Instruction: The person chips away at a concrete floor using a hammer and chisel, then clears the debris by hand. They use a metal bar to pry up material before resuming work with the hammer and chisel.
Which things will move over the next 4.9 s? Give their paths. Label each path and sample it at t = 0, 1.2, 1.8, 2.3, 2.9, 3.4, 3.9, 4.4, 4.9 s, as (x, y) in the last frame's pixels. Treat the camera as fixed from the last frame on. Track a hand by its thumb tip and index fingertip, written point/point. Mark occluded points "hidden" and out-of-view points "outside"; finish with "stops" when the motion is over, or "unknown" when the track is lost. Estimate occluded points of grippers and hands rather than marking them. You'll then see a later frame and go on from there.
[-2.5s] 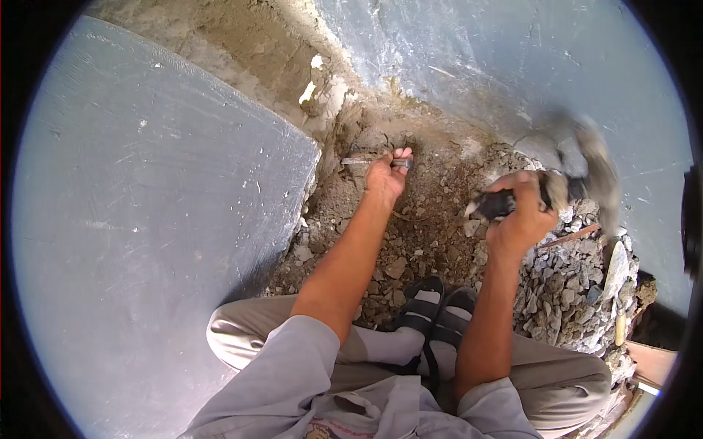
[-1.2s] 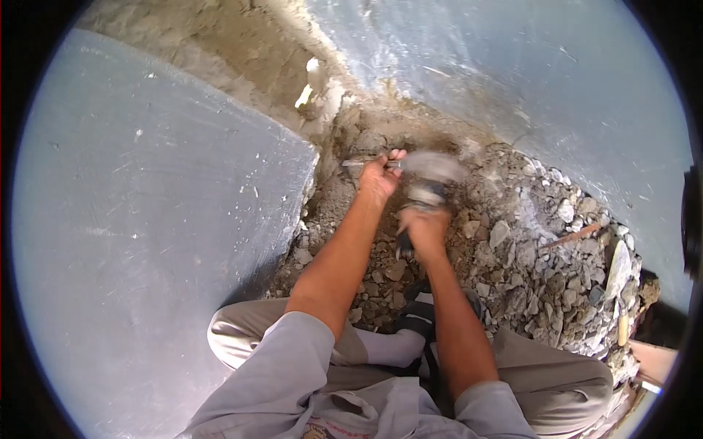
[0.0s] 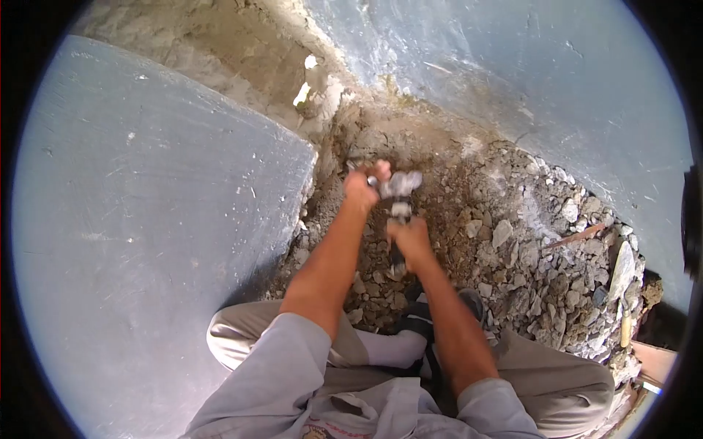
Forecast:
hammer with black taped handle: (401, 209) (382, 207) (399, 208) (433, 194) (524, 256) (542, 309) stops
long steel chisel: (364, 176) (357, 167) (360, 184) (354, 187) (224, 175) (188, 155) (177, 175) (214, 160) (243, 161)
left hand: (371, 164)/(378, 163) (352, 158)/(359, 156) (358, 175)/(361, 175) (364, 188)/(368, 192) (218, 208)/(228, 226) (184, 217)/(201, 230) (207, 210)/(223, 223) (209, 219)/(225, 228) (234, 216)/(245, 222)
right hand: (391, 227)/(394, 227) (379, 227)/(388, 221) (394, 232)/(402, 230) (422, 214)/(431, 211) (529, 269)/(530, 262) (447, 156)/(457, 162) (360, 152)/(363, 141) (362, 212)/(366, 209) (356, 159)/(360, 154)

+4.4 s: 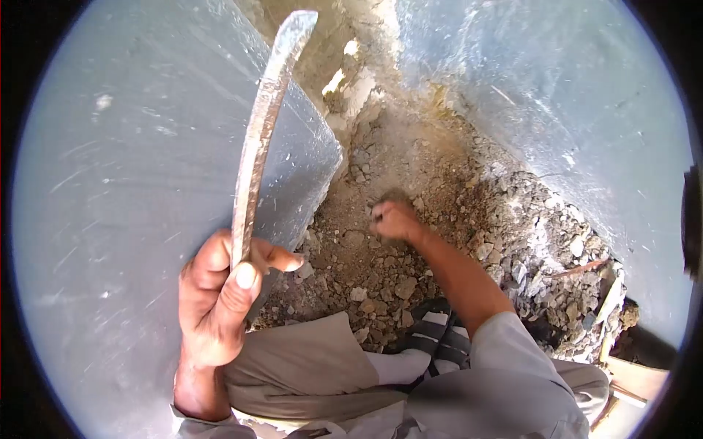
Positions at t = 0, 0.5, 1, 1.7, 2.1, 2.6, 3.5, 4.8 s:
long steel chisel: (252, 165) (283, 166) (297, 167) (307, 168) (313, 173) (304, 182) (317, 203) (354, 256)
handful of concrete rubble: hidden hidden hidden hidden hidden hidden (518, 289) (615, 313)
left hand: (250, 269)/(264, 274) (276, 254)/(284, 257) (280, 260)/(282, 265) (288, 256)/(291, 259) (292, 255)/(291, 261) (290, 254)/(292, 264) (302, 259)/(296, 273) (325, 289)/(307, 293)
right hand: (374, 224)/(376, 220) (366, 163)/(369, 158) (356, 187)/(354, 171) (386, 189)/(394, 185) (374, 219)/(378, 206) (425, 261)/(427, 259) (520, 303)/(518, 297) (614, 326)/(625, 297)

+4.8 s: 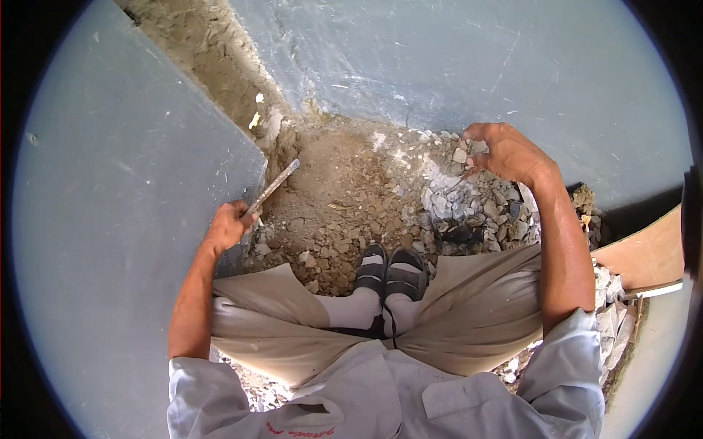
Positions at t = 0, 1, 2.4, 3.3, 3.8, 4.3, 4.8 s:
hammer with black taped handle: (464, 234) (464, 234) (443, 220) (330, 181) (311, 201) (320, 203) (320, 195)
long steel chisel: (268, 192) (269, 199) (272, 221) (302, 189) (298, 183) stops
handful of concrete rubble: (470, 151) (457, 165) hidden hidden hidden hidden hidden
left hand: (255, 215)/(247, 223) (251, 223)/(243, 228) (259, 238)/(253, 242) (297, 183)/(301, 180) (294, 175)/(297, 175) (304, 181)/(309, 183) (295, 182)/(301, 178)
right hand: (475, 158)/(474, 137) (472, 170)/(455, 163) (450, 229)/(447, 219) (329, 191)/(336, 180) (317, 207)/(321, 196) (324, 211)/(331, 204) (320, 197)/(324, 186)

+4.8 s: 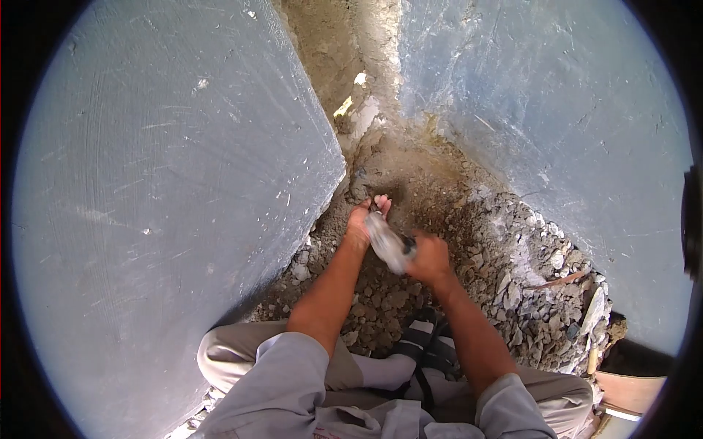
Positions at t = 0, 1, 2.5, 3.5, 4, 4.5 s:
hammer with black taped handle: (402, 247) (404, 242) (381, 273) (394, 255) (382, 241) (383, 240)
long steel chisel: (372, 203) (373, 201) (357, 205) (363, 196) (360, 202) (365, 199)
left hand: (364, 198)/(374, 196) (368, 199)/(376, 201) (353, 196)/(356, 194) (364, 196)/(371, 201) (356, 193)/(368, 195) (362, 198)/(372, 200)
right hand: (402, 250)/(411, 237) (400, 261)/(410, 257) (379, 271)/(385, 259) (390, 266)/(404, 255) (394, 250)/(401, 245) (396, 257)/(403, 247)

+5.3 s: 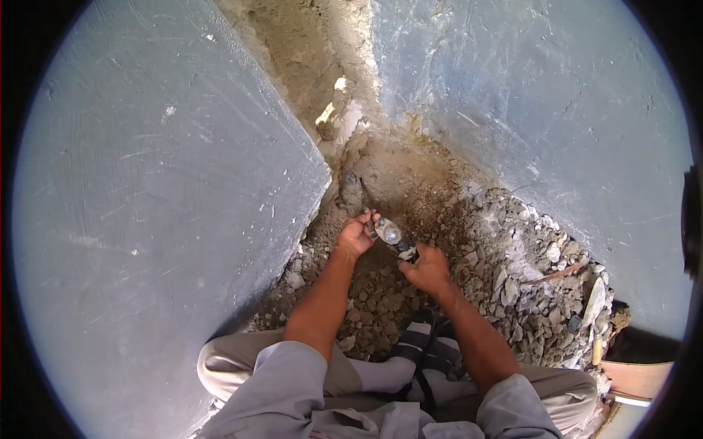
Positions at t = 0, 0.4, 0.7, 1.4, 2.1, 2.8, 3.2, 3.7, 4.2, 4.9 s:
hammer with black taped handle: (402, 247) (396, 251) (379, 278) (374, 311) (391, 237) (420, 218) (399, 207) (392, 210) (440, 214) (476, 224)
long steel chisel: (367, 204) (359, 205) (355, 208) (358, 209) (348, 211) (369, 190) (365, 189) (367, 197) (361, 200) (384, 174)
left hand: (365, 210)/(372, 210) (356, 206)/(366, 206) (349, 205)/(360, 203) (352, 207)/(363, 204) (347, 201)/(351, 199) (361, 181)/(368, 180) (360, 177)/(365, 177) (365, 191)/(373, 188) (369, 200)/(371, 203) (380, 169)/(386, 165)
right hand: (402, 266)/(413, 256) (398, 268)/(410, 257) (387, 278)/(391, 261) (386, 301)/(387, 284) (402, 253)/(408, 242) (404, 233)/(413, 222) (387, 226)/(392, 228) (384, 228)/(389, 228) (422, 225)/(428, 227) (443, 217)/(450, 211)

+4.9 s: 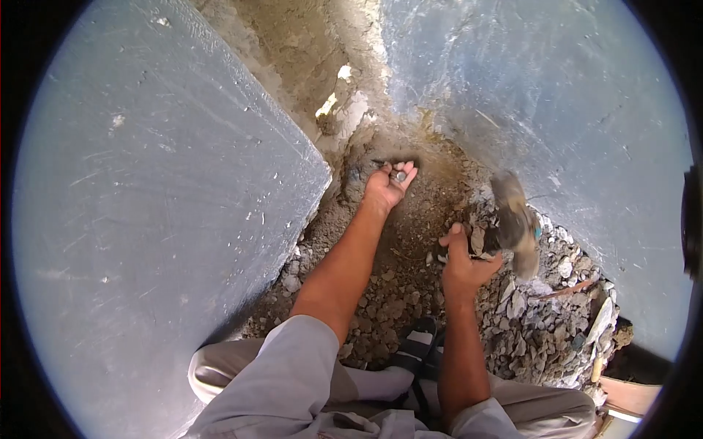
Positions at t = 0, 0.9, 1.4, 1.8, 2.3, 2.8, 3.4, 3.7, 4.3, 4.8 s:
hammer with black taped handle: (490, 238) (469, 218) (445, 218) (443, 231) (463, 234) (435, 260) (413, 226) (422, 233) (440, 259) (418, 225)
long steel chisel: (390, 171) (391, 171) (389, 173) (373, 191) (388, 201) (393, 193) (378, 199) (386, 193) (391, 187) (390, 186)
left hand: (386, 166)/(393, 162) (390, 164)/(398, 167) (392, 168)/(400, 171) (381, 192)/(384, 192) (383, 210)/(388, 219) (388, 181)/(392, 181) (374, 187)/(378, 185) (384, 188)/(391, 192) (382, 182)/(389, 178) (385, 176)/(394, 174)
right hand: (455, 229)/(463, 222) (436, 212)/(437, 215) (420, 211)/(418, 218) (427, 239)/(441, 239) (441, 248)/(449, 247) (408, 251)/(421, 240) (402, 246)/(413, 239) (399, 248)/(404, 242) (417, 237)/(425, 228) (411, 241)/(421, 231)

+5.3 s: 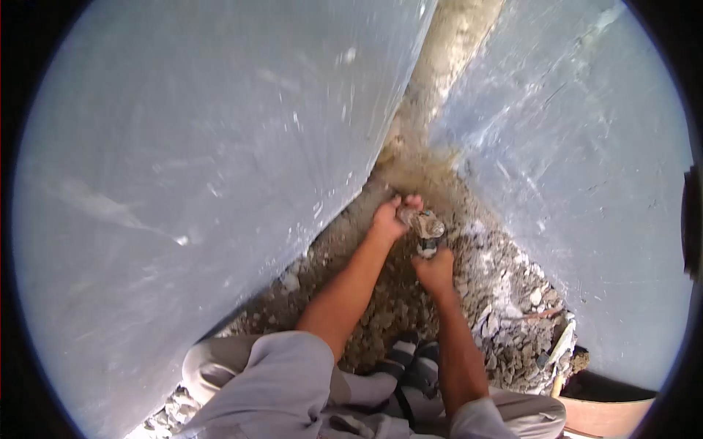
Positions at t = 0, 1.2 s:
hammer with black taped handle: (427, 240) (492, 256)
right hand: (417, 255)/(423, 253) (464, 256)/(472, 255)

